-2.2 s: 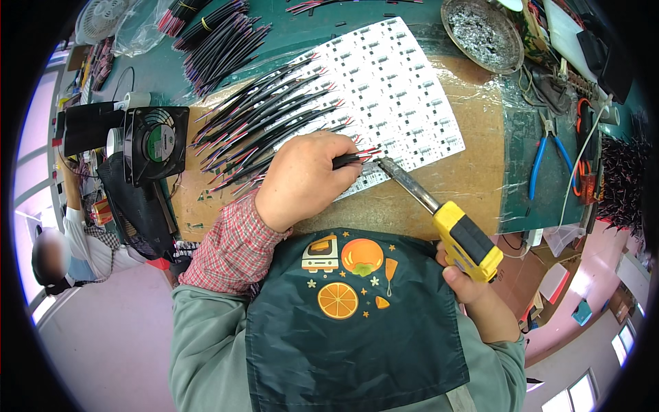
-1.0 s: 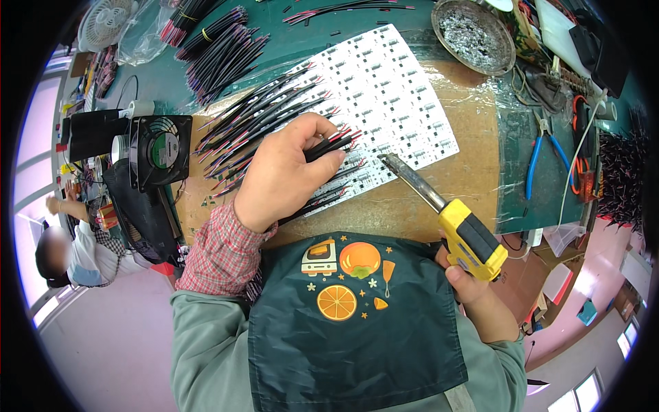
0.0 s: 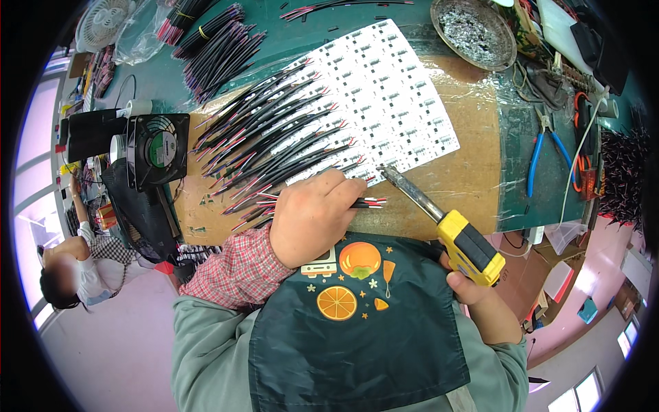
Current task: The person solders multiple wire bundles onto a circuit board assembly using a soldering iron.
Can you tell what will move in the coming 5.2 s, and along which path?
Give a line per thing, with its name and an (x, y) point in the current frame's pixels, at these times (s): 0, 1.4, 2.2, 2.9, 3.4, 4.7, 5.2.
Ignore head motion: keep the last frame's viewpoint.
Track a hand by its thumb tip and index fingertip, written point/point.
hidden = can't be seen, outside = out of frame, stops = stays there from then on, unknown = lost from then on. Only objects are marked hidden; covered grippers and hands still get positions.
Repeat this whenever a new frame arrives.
yellow soldering gun: (463, 241) (463, 244) (462, 246) (464, 249) (463, 250) (508, 173) (509, 173)
bunch of black wires with red tips: (319, 203) (321, 202) (320, 198) (337, 186) (341, 186) outside outside
left hand: (347, 205)/(360, 190) (351, 199)/(359, 187) (349, 196)/(357, 186) (358, 189)/(354, 178) (360, 189)/(355, 177) outside outside
right hand: (443, 277)/(445, 257) (443, 278)/(444, 256) (444, 279)/(446, 260) (444, 283)/(447, 263) (445, 283)/(446, 263) (489, 213)/(474, 167) (491, 214)/(475, 166)

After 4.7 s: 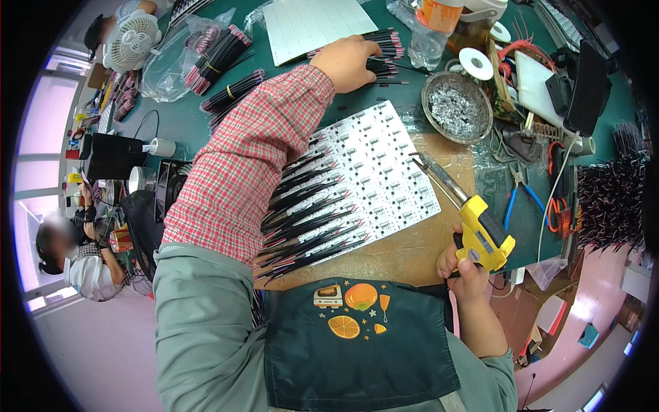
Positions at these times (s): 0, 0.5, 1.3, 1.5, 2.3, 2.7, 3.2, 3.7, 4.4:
yellow soldering gun: (482, 227) (482, 227) (486, 225) (484, 225) (482, 224) (481, 224) (482, 224) (482, 225) (464, 212)
bunch of black wires with red tips: (369, 66) (359, 67) (329, 77) stops
bunch of black wires with blue and pink tips: hidden hidden hidden hidden (245, 114) (244, 115) (258, 124) (273, 121) (297, 124)
left hand: (372, 74)/(374, 54) (357, 70)/(355, 61) (246, 132)/(242, 111) (245, 132)/(244, 111) (242, 123)/(241, 108) (243, 117)/(238, 101) (256, 115)/(260, 112) (280, 122)/(282, 114) (312, 132)/(305, 120)

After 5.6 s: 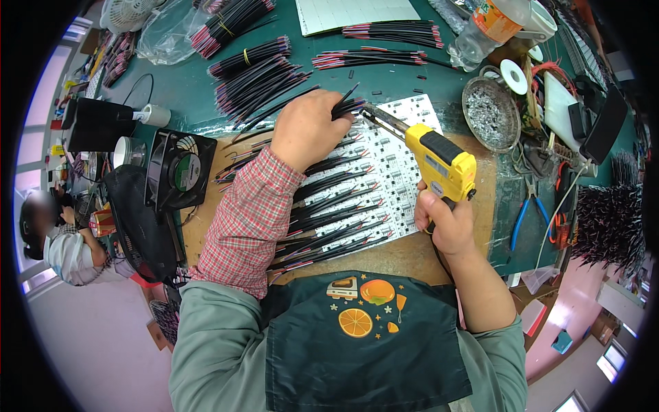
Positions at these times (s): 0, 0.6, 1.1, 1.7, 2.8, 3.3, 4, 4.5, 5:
yellow soldering gun: (437, 159) (441, 164) (436, 163) (452, 179) (444, 183) stops
bunch of black wires with blue and pink tips: (332, 112) (332, 112) (331, 113) (332, 113) (335, 128) stops
left hand: (349, 117)/(333, 111) (350, 117)/(336, 110) (349, 119)/(340, 109) (353, 117)/(338, 110) (356, 131)/(346, 126) stops
right hand: (425, 195)/(418, 182) (428, 201)/(421, 176) (423, 199)/(419, 188) (432, 214)/(429, 181) (427, 221)/(424, 189) (424, 218)/(420, 193) (427, 221)/(423, 193) (427, 223)/(422, 198) (426, 222)/(421, 200)

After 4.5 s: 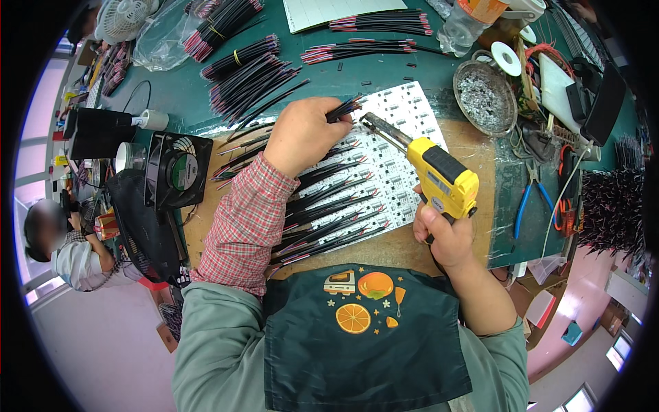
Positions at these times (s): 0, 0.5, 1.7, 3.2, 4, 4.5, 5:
yellow soldering gun: (439, 173) (436, 173) (442, 189) (442, 191) (450, 192) (456, 206) (446, 207)
bunch of black wires with blue and pink tips: (326, 117) (327, 118) (334, 133) (333, 131) (334, 130) (332, 144) (343, 151)
left hand: (347, 127)/(340, 118) (348, 124)/(341, 119) (354, 138)/(343, 133) (354, 142)/(346, 132) (357, 137)/(345, 125) (355, 143)/(346, 133) (359, 156)/(347, 150)
right hand: (423, 211)/(418, 186) (422, 211)/(417, 189) (427, 228)/(422, 197) (427, 228)/(421, 204) (432, 229)/(427, 197) (437, 244)/(434, 210) (429, 247)/(428, 217)

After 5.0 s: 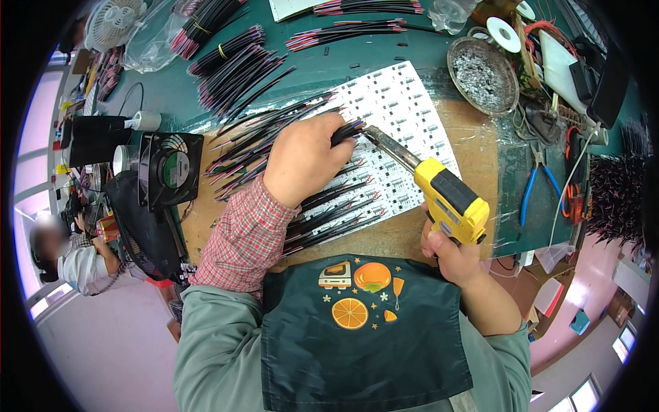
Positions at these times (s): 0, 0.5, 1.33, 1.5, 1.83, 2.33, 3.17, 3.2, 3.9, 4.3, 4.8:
yellow soldering gun: (446, 194) (449, 194) (444, 198) (450, 200) (455, 199) (459, 212) (449, 214) (450, 214) (453, 218) (455, 220) (461, 219)
bunch of black wires with blue and pink tips: (334, 138) (333, 138) (332, 139) (332, 139) (331, 132) (328, 148) (345, 156) (345, 156) (344, 159) (344, 159) (335, 162)
left hand: (351, 142)/(338, 137) (351, 142)/(339, 132) (350, 141)/(341, 138) (351, 142)/(340, 138) (354, 136)/(343, 126) (350, 153)/(343, 137) (357, 159)/(344, 157) (357, 159)/(344, 157) (357, 162)/(347, 154) (356, 162)/(348, 154) (348, 166)/(338, 159)
right hand: (429, 236)/(427, 204) (430, 234)/(426, 204) (426, 239)/(425, 216) (430, 241)/(427, 207) (434, 241)/(430, 203) (437, 253)/(437, 214) (431, 254)/(431, 224) (432, 254)/(432, 223) (435, 259)/(434, 228) (434, 261)/(435, 226) (438, 262)/(437, 218)

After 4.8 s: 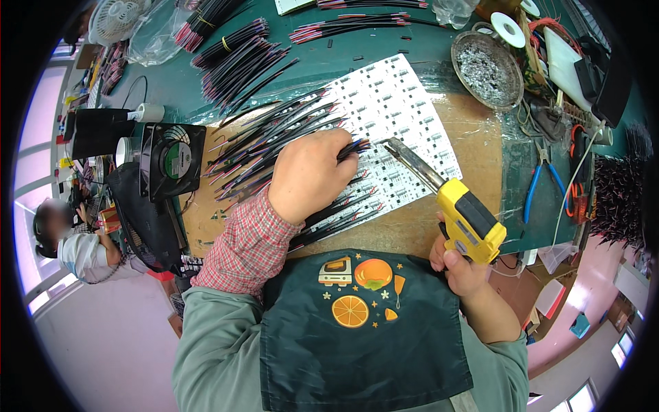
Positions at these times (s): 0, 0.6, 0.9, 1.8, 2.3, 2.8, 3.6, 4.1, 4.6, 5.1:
yellow soldering gun: (465, 213) (466, 216) (463, 228) (450, 230) (457, 235) (455, 234) (472, 236) (459, 248) (454, 247) (460, 249)
bunch of black wires with blue and pink tips: (340, 153) (301, 166) (337, 172) (341, 173) (336, 170) (338, 172) (334, 184) (351, 192) stops
left hand: (353, 157)/(343, 150) (319, 149)/(322, 127) (355, 173)/(351, 161) (355, 176)/(347, 169) (355, 174)/(346, 169) (353, 178)/(349, 169) (357, 178)/(357, 166) (363, 194)/(358, 184) stops
right hand: (443, 255)/(442, 212) (441, 258)/(440, 244) (439, 267)/(440, 254) (431, 271)/(433, 255) (436, 274)/(436, 258) (434, 273)/(435, 257) (449, 275)/(448, 267) (438, 285)/(441, 269) (436, 284)/(438, 266) (440, 285)/(442, 270)

